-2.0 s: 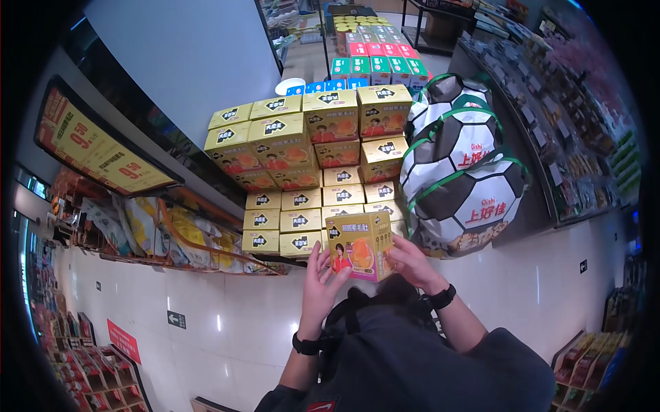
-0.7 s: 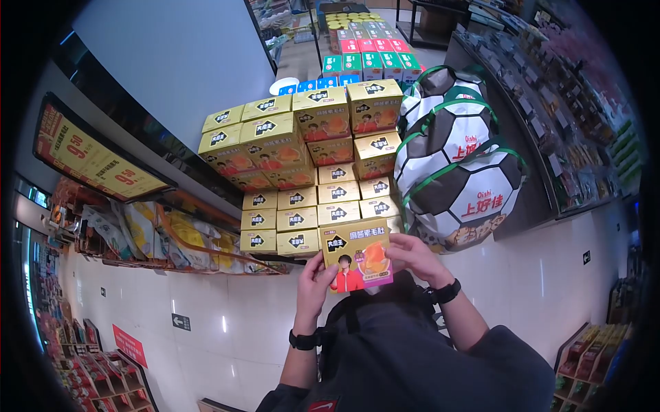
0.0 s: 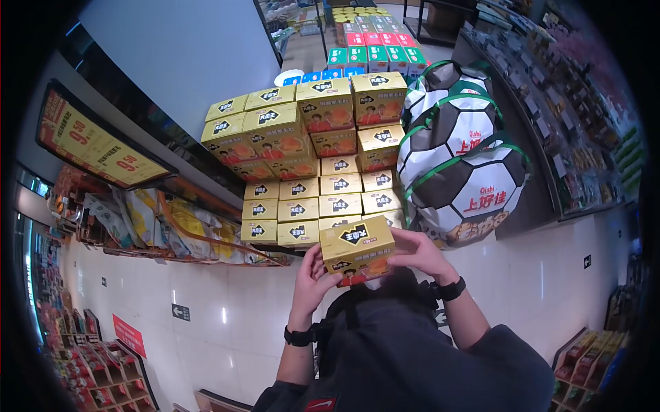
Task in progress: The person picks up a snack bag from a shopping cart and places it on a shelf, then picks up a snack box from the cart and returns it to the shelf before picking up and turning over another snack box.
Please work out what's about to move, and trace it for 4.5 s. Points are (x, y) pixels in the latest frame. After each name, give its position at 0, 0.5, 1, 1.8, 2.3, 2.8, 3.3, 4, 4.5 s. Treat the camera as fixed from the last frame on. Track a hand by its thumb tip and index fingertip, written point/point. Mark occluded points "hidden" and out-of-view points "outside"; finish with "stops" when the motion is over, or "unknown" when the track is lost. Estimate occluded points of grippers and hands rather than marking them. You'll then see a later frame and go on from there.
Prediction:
gold snack box: (358, 250) (360, 255) (361, 263) (367, 256) (367, 255) (356, 230) (346, 193) (336, 155) (336, 155)
left hand: (340, 274)/(326, 244) (344, 282)/(327, 243) (330, 271)/(320, 242) (322, 254)/(339, 272) (326, 255)/(331, 249) (338, 259)/(322, 231) (325, 211)/(314, 181) (324, 185)/(313, 175) (334, 178)/(324, 169)
right hand: (391, 260)/(383, 228) (398, 271)/(388, 227) (394, 260)/(387, 215) (394, 229)/(380, 255) (391, 231)/(375, 233) (382, 235)/(379, 216) (363, 215)/(372, 185) (354, 179)/(366, 168) (349, 172)/(354, 167)

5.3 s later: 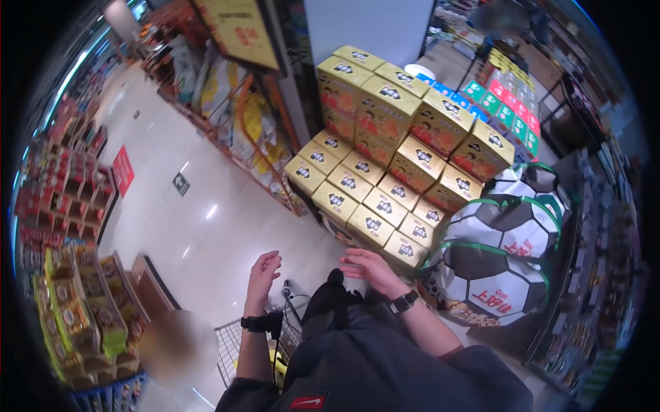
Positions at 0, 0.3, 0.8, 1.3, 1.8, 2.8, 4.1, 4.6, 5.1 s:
gold snack box: hidden (242, 404) (242, 404) (242, 404) (242, 404) (242, 404) (205, 322) (217, 318) (248, 305)
metal shopping cart: (253, 345) (253, 345) (253, 345) (273, 397) (254, 379) (214, 335) (213, 262) stops
left hand: (278, 259)/(279, 254) (263, 355)/(261, 350) outside outside outside (235, 400)/(233, 402) (182, 338)/(175, 336) (211, 343)/(201, 344) (219, 341)/(220, 337)
right hand: (354, 257)/(347, 251) (324, 295)/(316, 295) (271, 354)/(271, 353) (253, 375)/(258, 372) (246, 360)/(250, 358) (218, 328)/(222, 326) (182, 328)/(187, 327) (189, 320)/(187, 312) (240, 325)/(234, 304)

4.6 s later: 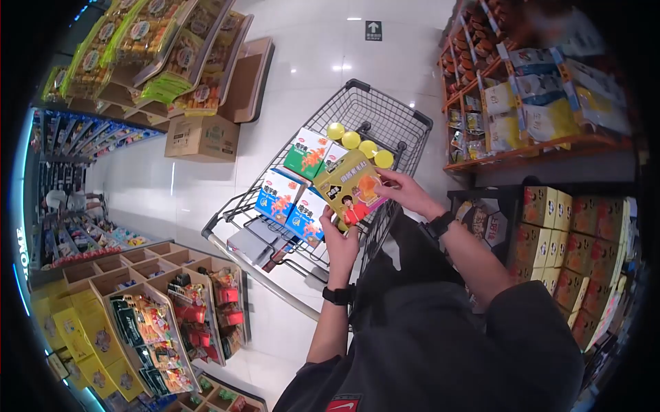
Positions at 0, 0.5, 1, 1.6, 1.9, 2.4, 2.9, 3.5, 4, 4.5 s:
gold snack box: (353, 188) (434, 237) (494, 264) (531, 284) (541, 274) (527, 274) (540, 294) (533, 310) (541, 309) (531, 312)
left hand: (354, 225)/(334, 210) (423, 269)/(410, 255) (516, 293)/(511, 280) (561, 297)/(563, 275) (570, 296)/(579, 261) (571, 286)/(564, 281) (579, 294)/(571, 291) (561, 327)/(561, 320) (555, 346)/(580, 314) (561, 359)/(573, 323)
right hand: (377, 189)/(371, 171) (471, 284)/(481, 258) (541, 320)/(548, 302) (557, 327)/(558, 312) (566, 320)/(567, 310) (562, 311)/(562, 297) (556, 342)/(560, 326) (547, 360)/(553, 344) (550, 356)/(553, 343) (550, 346)/(552, 331)

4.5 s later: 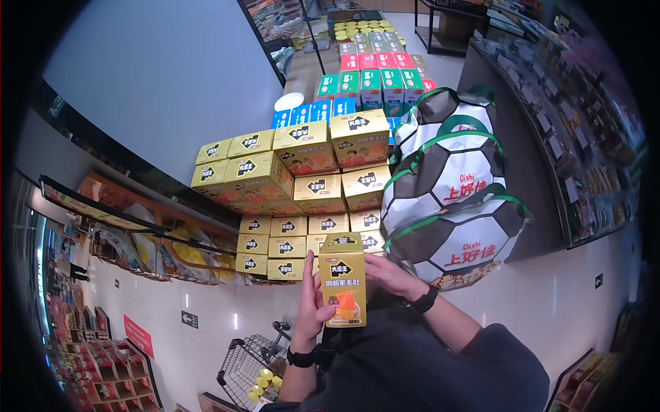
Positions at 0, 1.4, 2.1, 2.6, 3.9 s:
gold snack box: (342, 280) (319, 251) (309, 256) (301, 255) (307, 178)
left hand: (335, 303)/(311, 256) (302, 278)/(292, 239) (269, 248)/(281, 237) (260, 239)/(274, 249) (292, 214)/(279, 190)
right hand: (363, 263)/(348, 259) (352, 267)/(348, 231) (334, 250)/(332, 229) (327, 243)/(329, 239) (323, 196)/(333, 159)

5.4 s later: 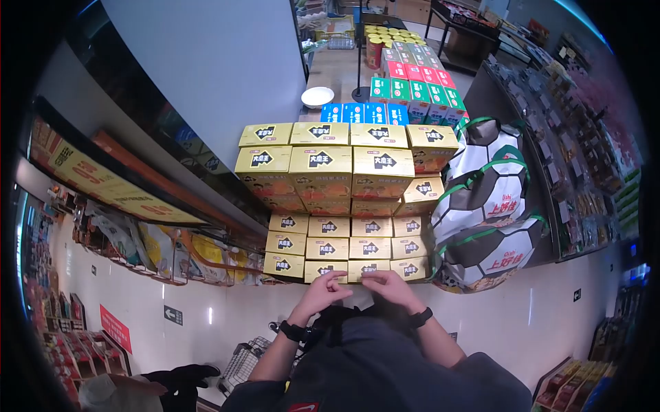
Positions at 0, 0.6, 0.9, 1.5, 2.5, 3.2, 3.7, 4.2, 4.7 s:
metal shopping cart: (250, 366) (250, 366) (293, 411) outside outside outside outside outside outside
left hand: (349, 292)/(347, 275) (326, 353)/(316, 350) (317, 385)/(306, 393) (314, 387)/(310, 390) (326, 409)/outside (351, 401)/(346, 405) (342, 402)/(345, 407) (355, 406)/(342, 405) outside
right hand: (366, 283)/(362, 277) (359, 338)/(350, 333) (341, 356)/(336, 353) (307, 383)/(303, 377) (319, 377)/(315, 373) (336, 375)/(331, 369) (369, 360)/(365, 352) (409, 356)/(402, 347) (457, 360)/(448, 359)

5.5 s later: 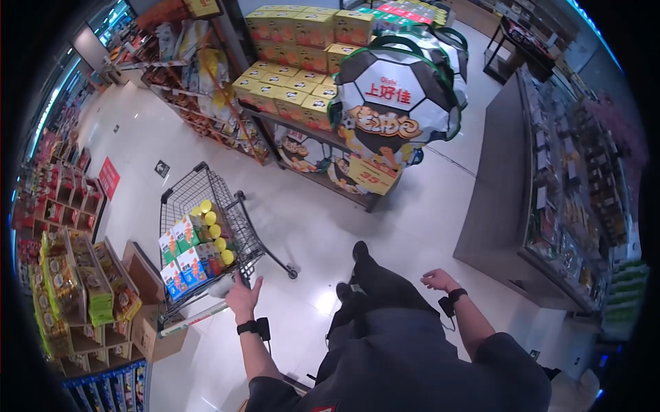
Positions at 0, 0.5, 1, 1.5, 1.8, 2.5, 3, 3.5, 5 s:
metal shopping cart: (204, 245) (234, 278) (301, 322) (335, 360) (351, 369) (416, 392) (431, 386) (438, 363) (493, 188)
left hand: (259, 279)/(237, 272) (289, 309)/(272, 305) (367, 332)/(341, 330) (343, 400)/(329, 397) outside/(348, 406) outside outside/(380, 411) (393, 397)/(391, 379) (464, 214)/(457, 197)
right hand: (421, 279)/(423, 277) (451, 307)/(449, 306) (473, 324)/(470, 322) (420, 335)/(423, 321) (442, 348)/(443, 341) (458, 401)/(462, 397) (455, 411)/(462, 406) (461, 400)/(467, 397) (523, 250)/(520, 255)

